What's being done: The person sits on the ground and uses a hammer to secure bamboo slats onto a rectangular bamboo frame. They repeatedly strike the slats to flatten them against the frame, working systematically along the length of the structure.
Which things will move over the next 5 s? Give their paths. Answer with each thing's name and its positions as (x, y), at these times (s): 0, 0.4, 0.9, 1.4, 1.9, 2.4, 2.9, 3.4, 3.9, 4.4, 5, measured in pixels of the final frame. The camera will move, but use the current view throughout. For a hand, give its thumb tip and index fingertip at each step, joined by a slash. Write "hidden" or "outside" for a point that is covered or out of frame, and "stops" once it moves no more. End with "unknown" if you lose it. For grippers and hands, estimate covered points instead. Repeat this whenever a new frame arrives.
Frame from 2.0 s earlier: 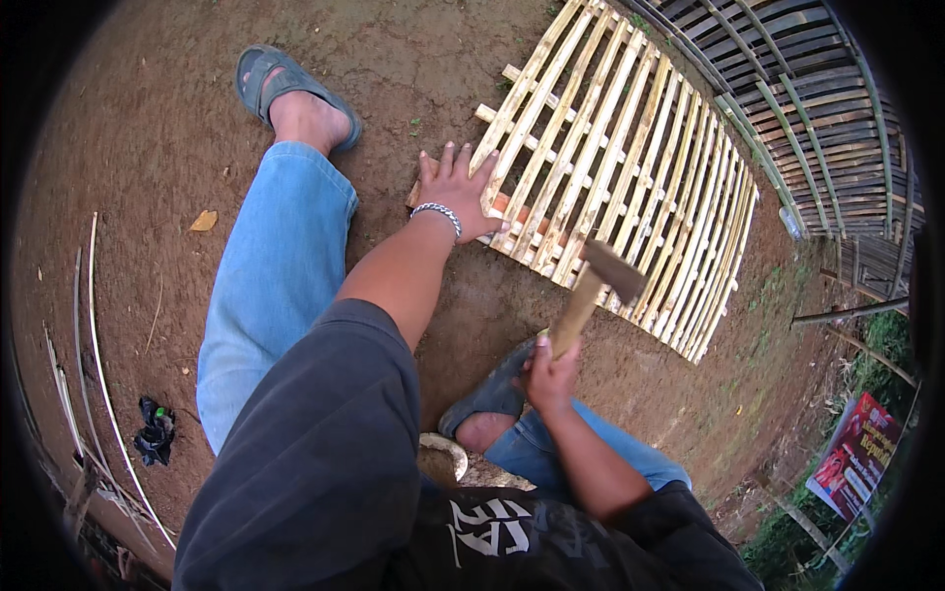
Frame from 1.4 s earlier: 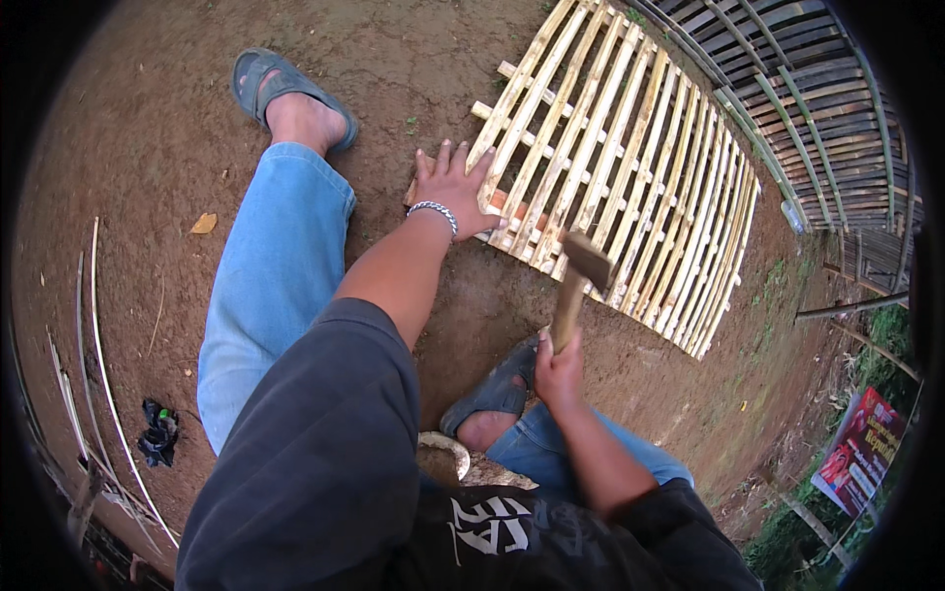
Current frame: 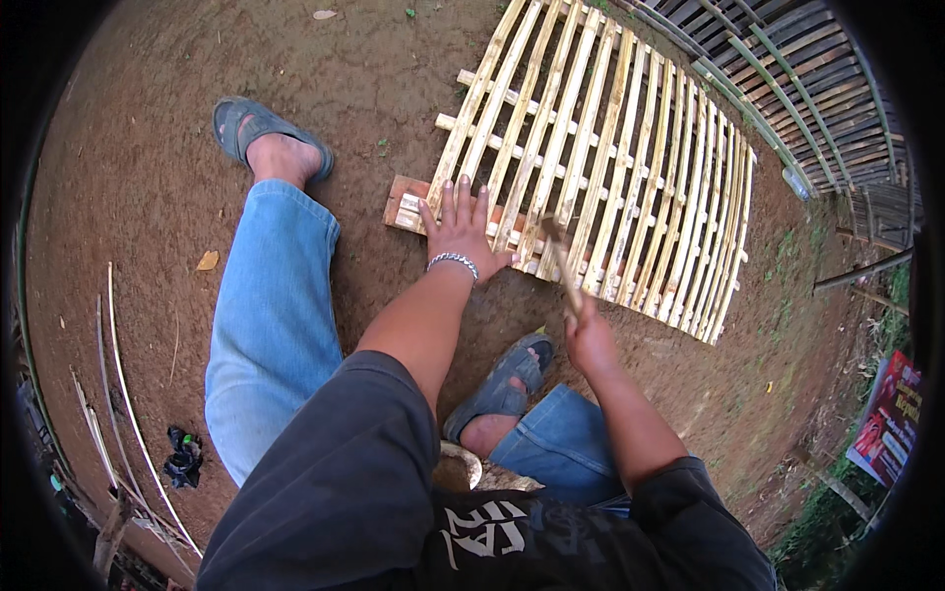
wooden-handled hatchet-style hammer: (563, 266) (559, 266) (558, 273) (584, 249) (565, 285) (600, 274) (547, 272) (561, 290) (581, 283) (564, 295) (615, 352)
right hand: (570, 312)/(582, 288) (586, 321)/(590, 291) (589, 322)/(588, 291) (579, 316)/(590, 288) (563, 336)/(575, 320) (570, 330)/(586, 309) (565, 327)/(571, 298) (592, 342)/(589, 313) (580, 336)/(586, 308) (585, 349)/(590, 324) (586, 350)/(583, 358)

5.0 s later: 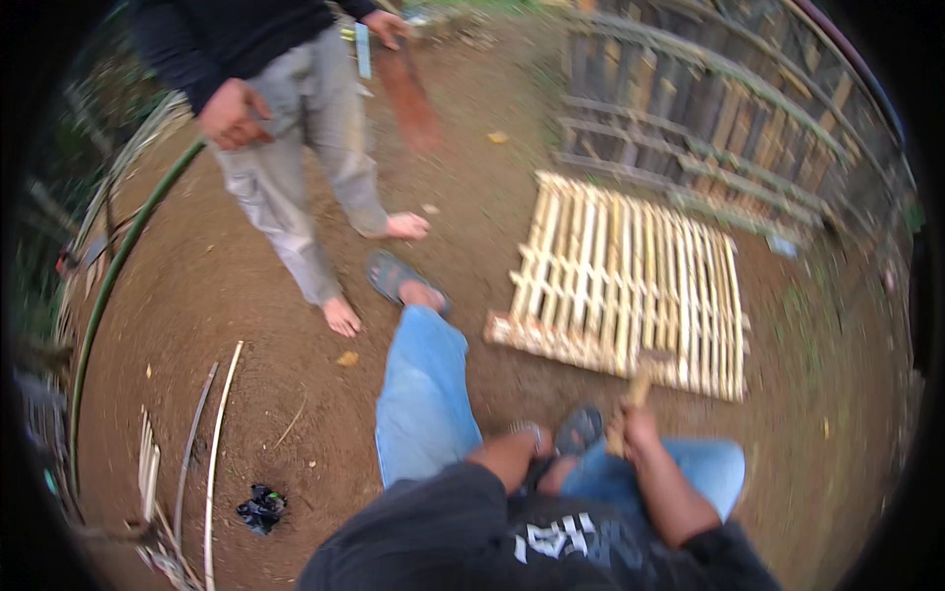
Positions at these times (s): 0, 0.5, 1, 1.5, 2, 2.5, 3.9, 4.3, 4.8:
wooden-handled hatchet-style hammer: (636, 394) (655, 388) (614, 422) (666, 405) (707, 414) (705, 395) (666, 406) (624, 401) (603, 370)
slatted bamboo panel: (628, 284) (628, 284) (628, 284) (636, 288) (615, 307) (600, 317) (613, 305) (614, 302) (611, 310)
left hand: (553, 450)/(542, 435) (562, 439)/(551, 416) (512, 476)/(502, 452) (586, 367)/(585, 333) (511, 374)/(517, 323) (512, 362)/(539, 324) (534, 358)/(543, 323) (557, 324)/(544, 299) (566, 344)/(539, 311)
right hand: (616, 398)/(615, 405) (640, 394)/(641, 395) (600, 429)/(595, 428) (645, 405)/(651, 406) (696, 405)/(700, 407) (696, 389)/(698, 386) (655, 429)/(657, 428) (614, 434)/(620, 422) (609, 400)/(615, 382)

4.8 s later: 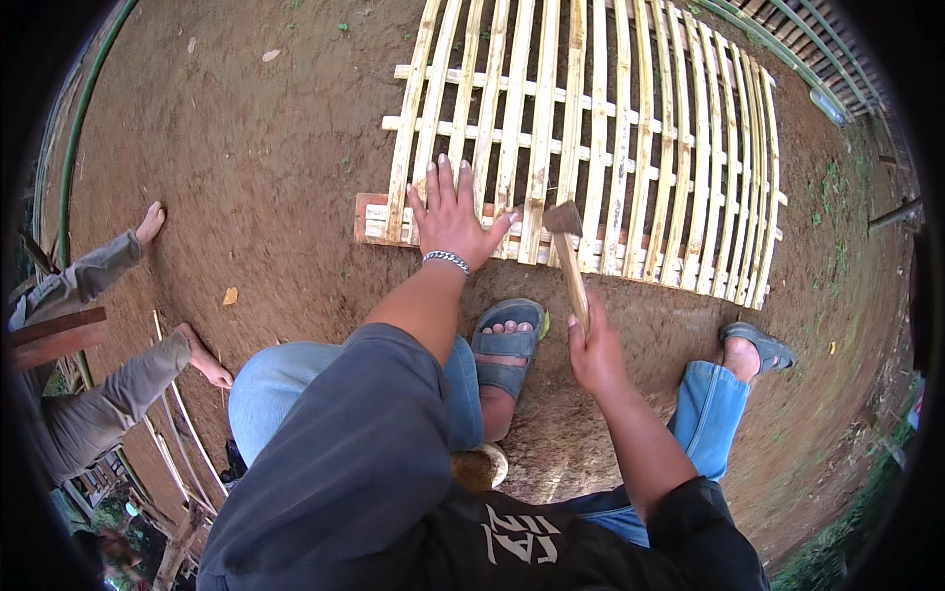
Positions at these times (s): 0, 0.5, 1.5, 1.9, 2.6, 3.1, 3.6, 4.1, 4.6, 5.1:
wooden-handled hatchet-style hammer: (570, 266) (566, 257) (554, 243) (562, 252) (568, 279) (549, 256) (530, 262) (565, 272) (549, 258) (559, 283)
right hand: (575, 320)/(588, 287) (580, 308)/(584, 272) (609, 307)/(591, 264) (588, 310)/(586, 268) (587, 330)/(592, 298) (579, 318)/(578, 280) (594, 317)/(578, 280) (608, 319)/(595, 283) (591, 323)/(583, 285) (583, 328)/(587, 298)

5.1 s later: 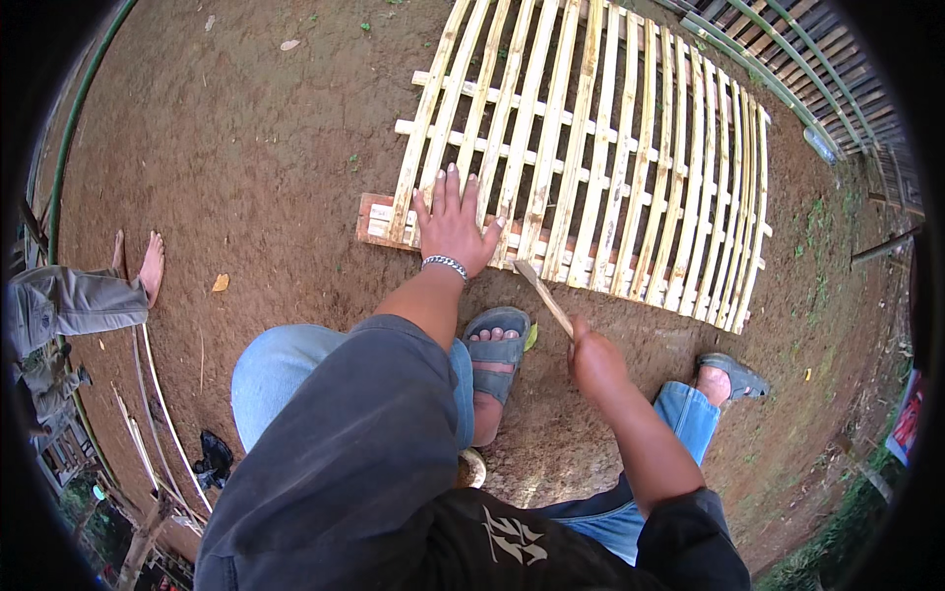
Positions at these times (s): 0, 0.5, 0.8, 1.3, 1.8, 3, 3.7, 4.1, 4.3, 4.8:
wooden-handled hatchet-style hammer: (546, 297) (585, 318) (609, 319) (585, 311) (578, 292) (559, 287) (563, 272) (593, 297) (571, 307) (572, 283)
left hand: (495, 218)/(467, 176) (490, 219)/(461, 177) (495, 219)/(466, 171) (527, 270)/(485, 183) unknown
right hand: (567, 341)/(572, 313) (589, 367)/(597, 338) (593, 376)/(613, 347) (572, 362)/(594, 331) (566, 350)/(584, 317) (597, 341)/(594, 308) (590, 338)/(592, 302) (583, 349)/(594, 323) (585, 353)/(590, 331) (584, 332)/(594, 304)

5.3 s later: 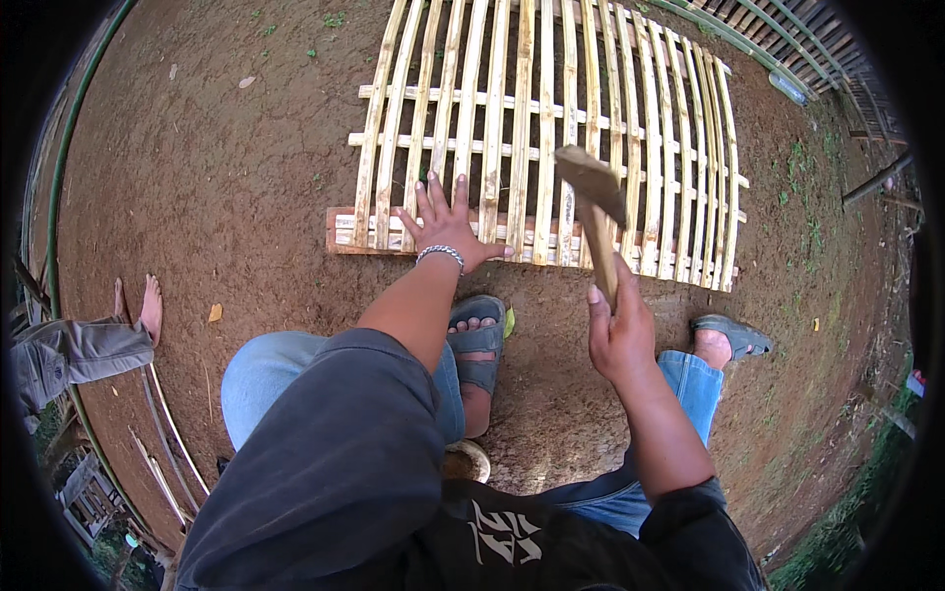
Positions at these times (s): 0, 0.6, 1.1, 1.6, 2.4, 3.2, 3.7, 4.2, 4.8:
wooden-handled hatchet-style hammer: (594, 226) (571, 266) (575, 261) (593, 253) (581, 271) (574, 283) (573, 287) (603, 351) (589, 353)
slatted bamboo panel: hidden hidden hidden hidden hidden (552, 134) (562, 135) (572, 137) (569, 126)
right hand: (591, 291)/(607, 248) (608, 303)/(603, 276) (603, 315)/(605, 285) (589, 305)/(601, 282) (576, 318)/(590, 284) (592, 339)/(598, 309) (577, 335)/(588, 317) (585, 361)/(587, 367) (683, 281)/(678, 291)

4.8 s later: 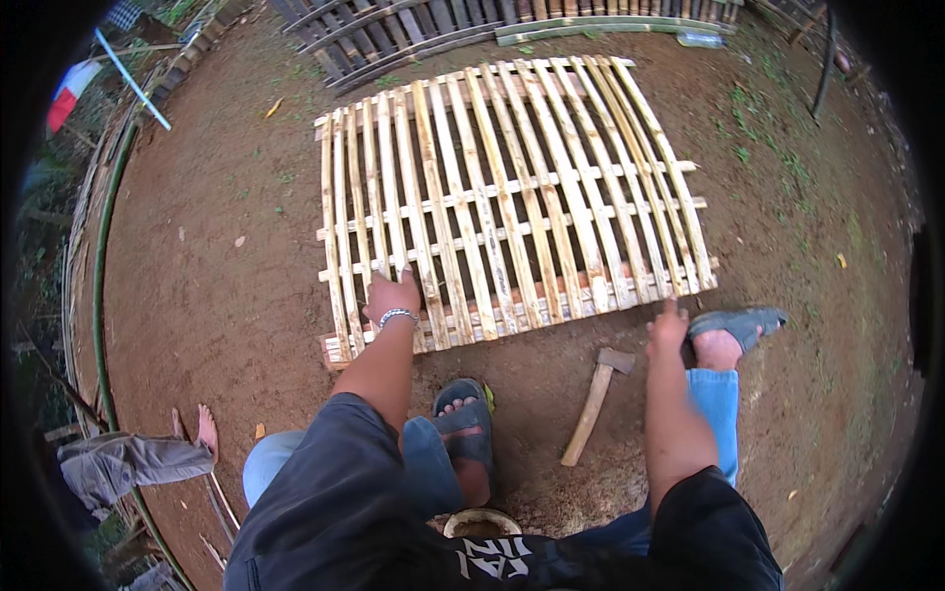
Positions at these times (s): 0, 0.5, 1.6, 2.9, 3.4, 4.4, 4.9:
wooden-handled hatchet-style hammer: (594, 400) (594, 400) (626, 398) (554, 342) (550, 326) (502, 268) (546, 325)
slatted bamboo panel: (502, 199) (522, 199) (504, 209) (485, 222) (482, 218) (476, 219) (490, 213)
left hand: (413, 269)/(382, 276) (404, 259)/(369, 268) (506, 339)/(483, 274) (515, 340)/(504, 278) (511, 337)/(501, 277) (504, 335)/(492, 280) (515, 333)/(505, 278)
right hand: (673, 297)/(678, 307) (686, 282)/(681, 287) (608, 417)/(630, 407) (578, 386)/(578, 353) (569, 376)/(572, 347) (553, 321)/(543, 284) (587, 349)/(580, 322)

